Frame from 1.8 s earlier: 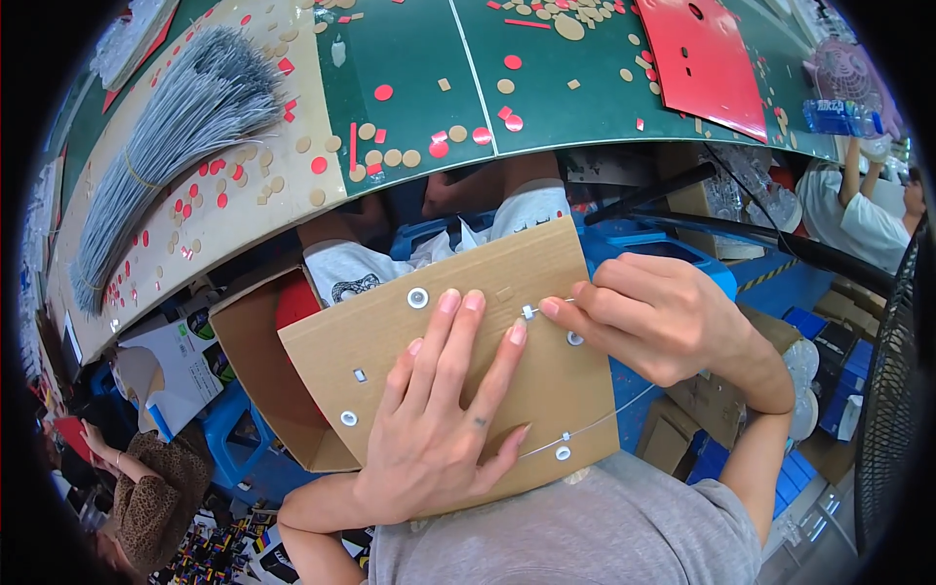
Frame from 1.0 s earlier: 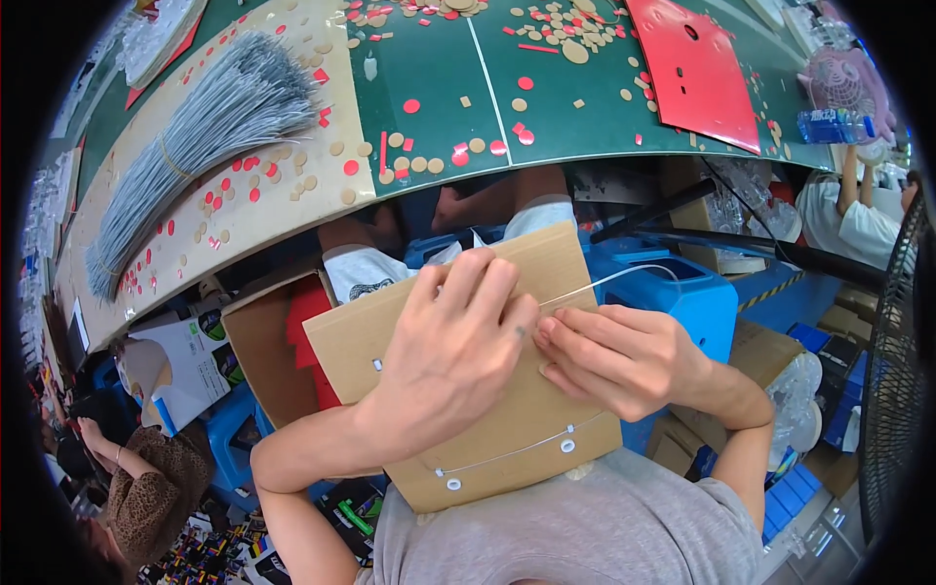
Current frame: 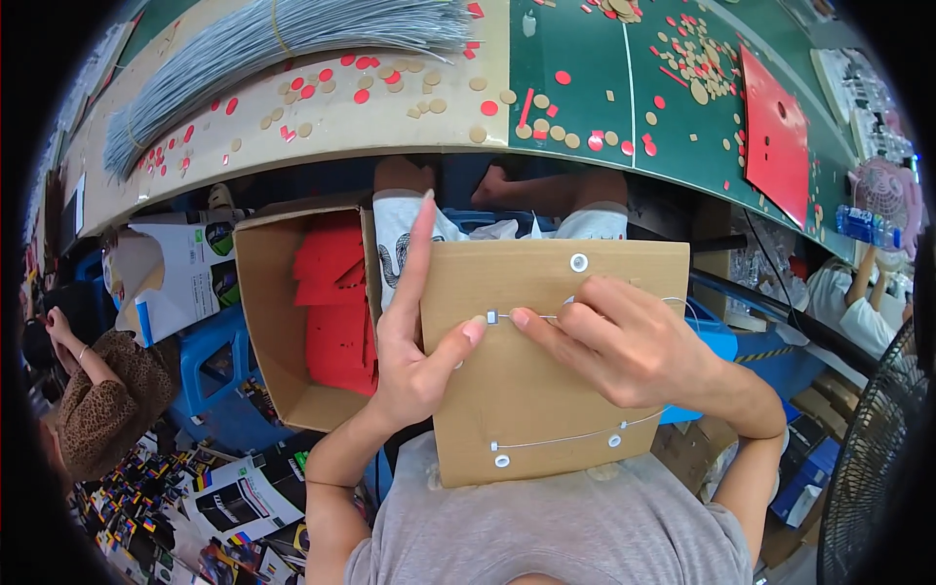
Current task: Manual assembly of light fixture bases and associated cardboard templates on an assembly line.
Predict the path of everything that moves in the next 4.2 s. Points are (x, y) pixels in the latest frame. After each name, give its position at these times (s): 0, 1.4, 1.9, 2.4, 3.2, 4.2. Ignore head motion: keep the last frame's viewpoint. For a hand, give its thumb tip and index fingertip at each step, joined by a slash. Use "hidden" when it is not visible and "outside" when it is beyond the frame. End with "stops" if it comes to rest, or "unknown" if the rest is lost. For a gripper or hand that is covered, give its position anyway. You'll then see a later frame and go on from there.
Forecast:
red and brown cardboard sheet: (556, 366) (562, 361) (566, 367) (565, 369) (570, 351) (567, 338)
thin silver wire tie: (651, 417) (649, 415) (651, 418) (653, 422) (652, 415) (655, 343)
clear ornament lamp with round white base: hidden hidden hidden hidden (581, 299) (570, 282)
left hand: (467, 320)/(413, 201) (476, 332)/(454, 212) (477, 332)/(447, 220) (476, 330)/(435, 217) (467, 309)/(484, 293) (436, 270)/(451, 293)
right hand: (585, 353)/(522, 308) (585, 347)/(532, 306) (599, 348)/(546, 313) (585, 345)/(527, 311) (631, 346)/(677, 299) (620, 376)/(647, 333)

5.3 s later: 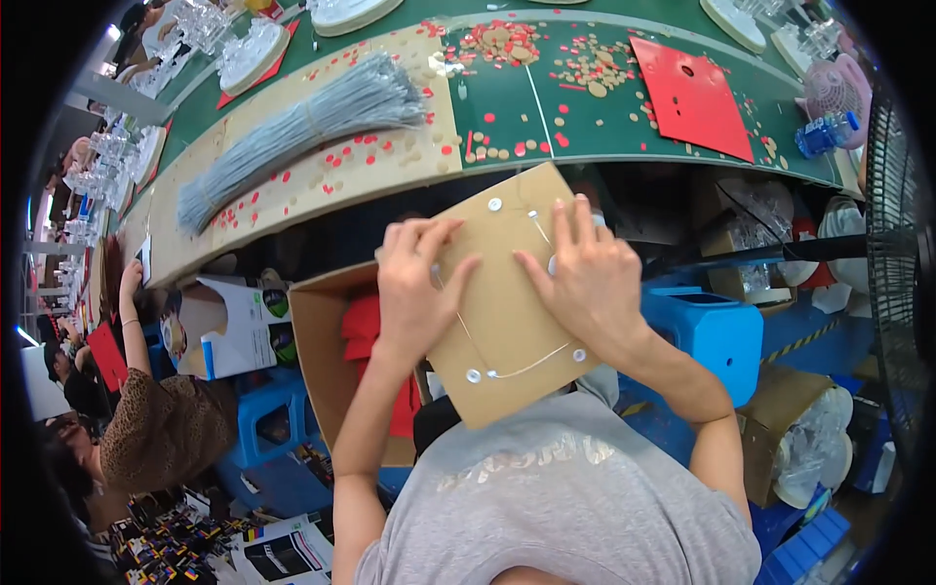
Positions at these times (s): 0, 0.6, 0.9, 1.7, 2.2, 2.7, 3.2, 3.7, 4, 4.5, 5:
red and brown cardboard sheet: (505, 297) (530, 321) (529, 324) (531, 323) (532, 322) (543, 322) (541, 320) (543, 324) (540, 314) (545, 305) (553, 287)
thin silver wire tie: (529, 367) (554, 387) (553, 384) (557, 385) (557, 383) (562, 373) (562, 366) (565, 370) (564, 361) (566, 368) (565, 353)
clear ornament lamp with round white base: hidden (588, 307) (585, 311) (586, 310) (591, 306) (598, 301) (600, 301) (603, 301) (596, 291) (602, 290) (607, 281)
left hand: (472, 265)/(461, 222) (495, 271)/(493, 260) (496, 268)/(491, 259) (487, 277)/(481, 268) (510, 300)/(505, 276) (503, 291)/(501, 275) (485, 284)/(519, 245) (494, 292)/(524, 260) (488, 285)/(503, 235) (501, 277)/(504, 217) (512, 245)/(525, 191)
right hand: (527, 258)/(559, 206) (539, 258)/(531, 251) (535, 261)/(526, 254) (521, 268)/(522, 257) (520, 255)/(529, 245) (528, 255)/(533, 238) (528, 266)/(533, 250) (535, 249)/(546, 214) (530, 244)/(519, 215) (554, 262)/(535, 245) (592, 304)/(591, 286)

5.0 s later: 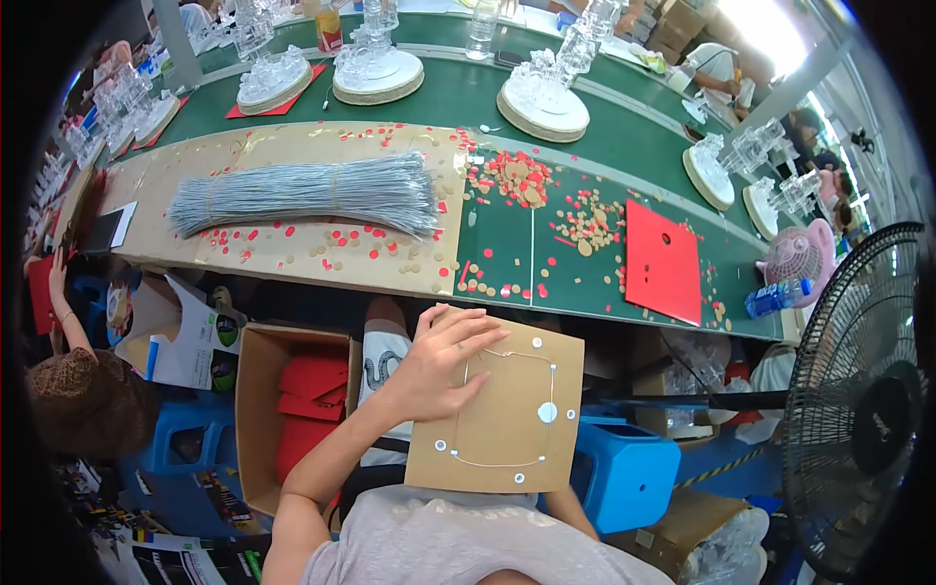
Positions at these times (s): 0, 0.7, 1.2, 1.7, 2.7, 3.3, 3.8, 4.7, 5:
red and brown cardboard sheet: (497, 407) (702, 125) (365, 40) (265, 157) stops
thin silver wire tie: (497, 465) (705, 164) hidden hidden hidden hidden hidden hidden hidden
clear ornament lamp with round white base: (547, 412) (667, 231) (385, 31) (264, 132) stops
clear ornament lamp with round white base: (377, 70) (381, 74) (279, 2) (214, 124) (549, 421) (455, 392) (466, 384) (451, 379) (456, 383)
left hand: (477, 371)/(502, 331) outside outside unknown
right hand: (526, 424)/(528, 408) (695, 210)/(700, 193) (472, 45)/(465, 37) (349, 82)/(348, 81) (608, 423)/(621, 398) (519, 450)/(528, 439) (464, 476)/(469, 475) (615, 276)/(659, 268) (634, 271)/(650, 272)

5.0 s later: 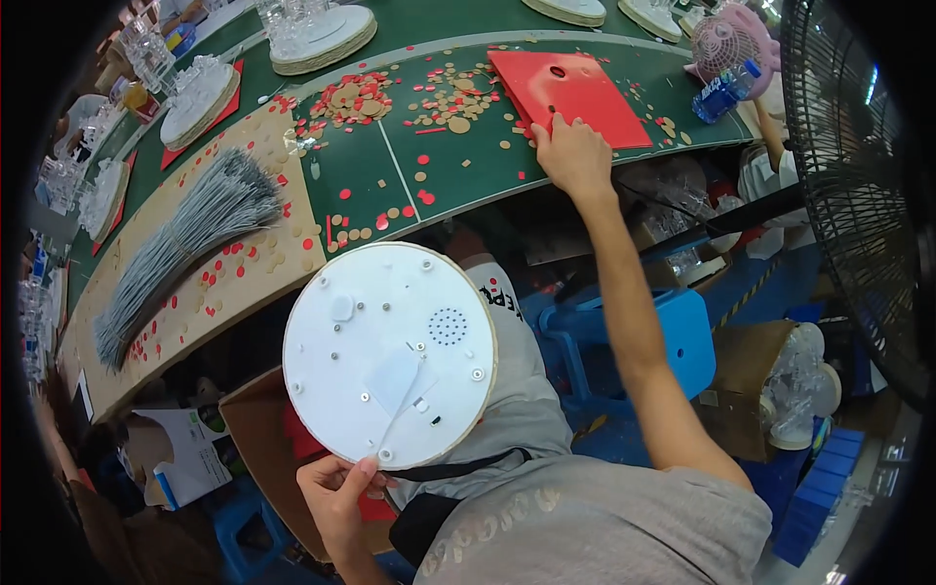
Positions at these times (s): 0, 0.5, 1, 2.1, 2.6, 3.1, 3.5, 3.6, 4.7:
clear ornament lamp with round white base: (389, 355) (390, 347) (348, 302) (357, 287) (352, 300) (385, 328) (388, 331) (392, 330) (370, 316)
red and brown cardboard sheet: (570, 98) (511, 142) (394, 369) (398, 359) (383, 373) (405, 388) (402, 387) (403, 386) (391, 374)
left hand: (368, 455)/(374, 467) (374, 435)/(377, 456) (357, 455)/(369, 439) (357, 441)/(373, 436) (350, 432)/(317, 401) (359, 415)/(315, 357) (334, 390)/(308, 347) (333, 384)/(309, 343) (420, 433)/(386, 365)
right hand: (539, 125)/(561, 119) (691, 190)/(664, 168) (528, 327)/(516, 281) (524, 345)/(511, 284) (522, 371)/(473, 347) (487, 371)/(435, 331) (481, 383)/(433, 342) (484, 379)/(439, 340) (291, 188)/(298, 189)

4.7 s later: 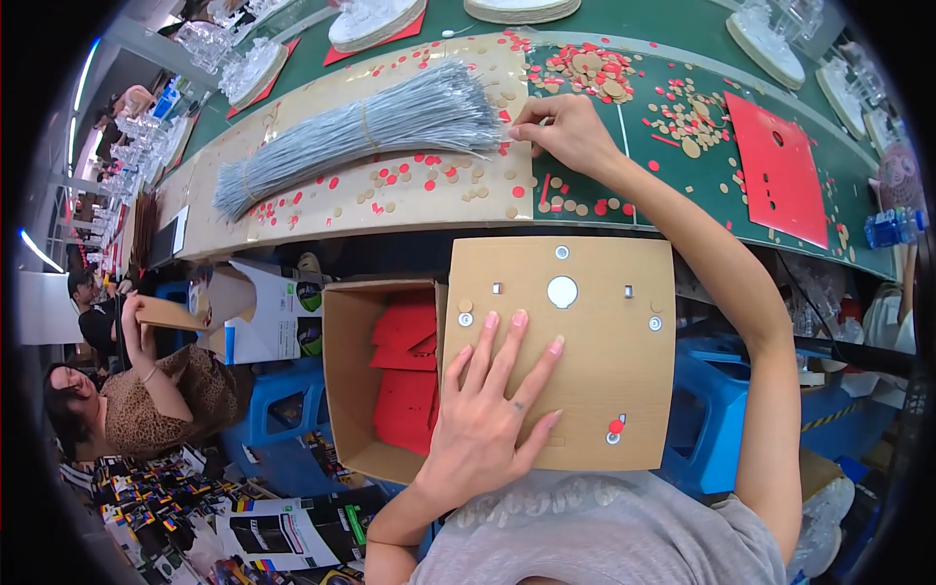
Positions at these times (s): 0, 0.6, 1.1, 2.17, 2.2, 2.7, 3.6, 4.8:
clear ornament lamp with round white base: (562, 292) (567, 291) (570, 284) (567, 283) (567, 283) (565, 277) (566, 278) (596, 288)
red and brown cardboard sheet: (560, 355) (571, 355) (575, 355) (571, 353) (571, 352) (570, 348) (572, 346) (579, 359)
thin silver wire tie: (490, 139) (719, 289) (672, 418) (789, 403) (783, 403) (783, 398) (748, 390) (714, 402)
left hand: (551, 416)/(558, 345) (569, 466)/(587, 369) (559, 453)/(602, 402) (565, 468)/(610, 422) (565, 469)/(611, 422) (565, 467)/(612, 421) (565, 469)/(605, 413) (509, 418)/(503, 401)
right hand: (512, 129)/(518, 133) (842, 424)/(840, 413) (702, 431)/(697, 419) (663, 443)/(647, 409) (666, 443)/(650, 408) (671, 438)/(654, 408) (666, 443)/(653, 410) (580, 434)/(548, 405)

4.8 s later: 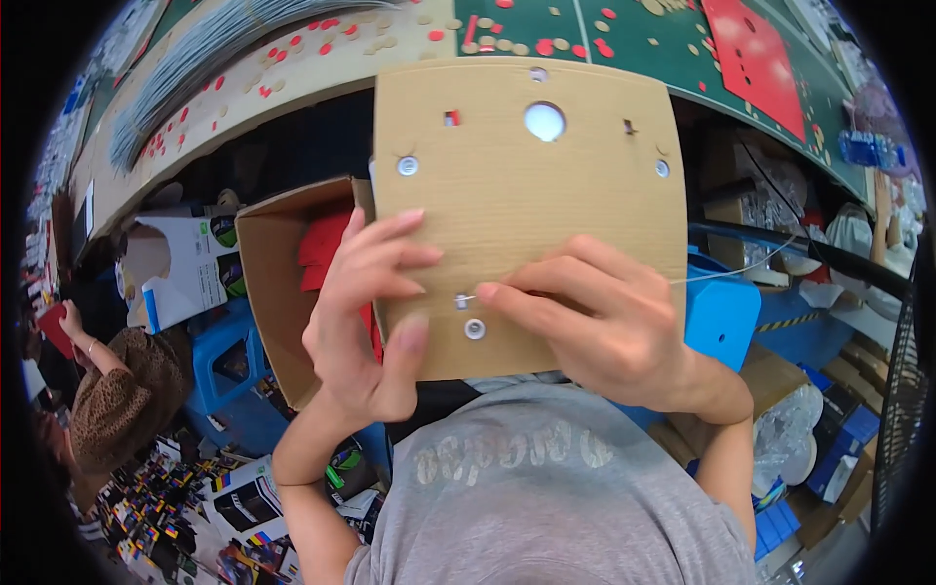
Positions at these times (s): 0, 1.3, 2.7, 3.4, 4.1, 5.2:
clear ornament lamp with round white base: (544, 121) (554, 119) (519, 131) (504, 159) (478, 157) (483, 192)
red and brown cardboard sheet: (529, 219) (533, 218) (520, 221) (526, 242) (520, 228) (520, 237)
thin silver wire tie: (724, 275) (690, 268) (676, 273) (653, 292) (685, 254) (709, 280)
left hand: (443, 315)/(430, 291) (468, 336)/(463, 313) (420, 352)/(413, 332) (441, 280)/(424, 248) (555, 304)/(581, 201) (569, 321)/(580, 195)
right hand: (543, 327)/(495, 289) (585, 339)/(524, 291) (509, 350)/(487, 325) (695, 359)/(685, 343) (843, 117)/(833, 94) (670, 178)/(642, 144)

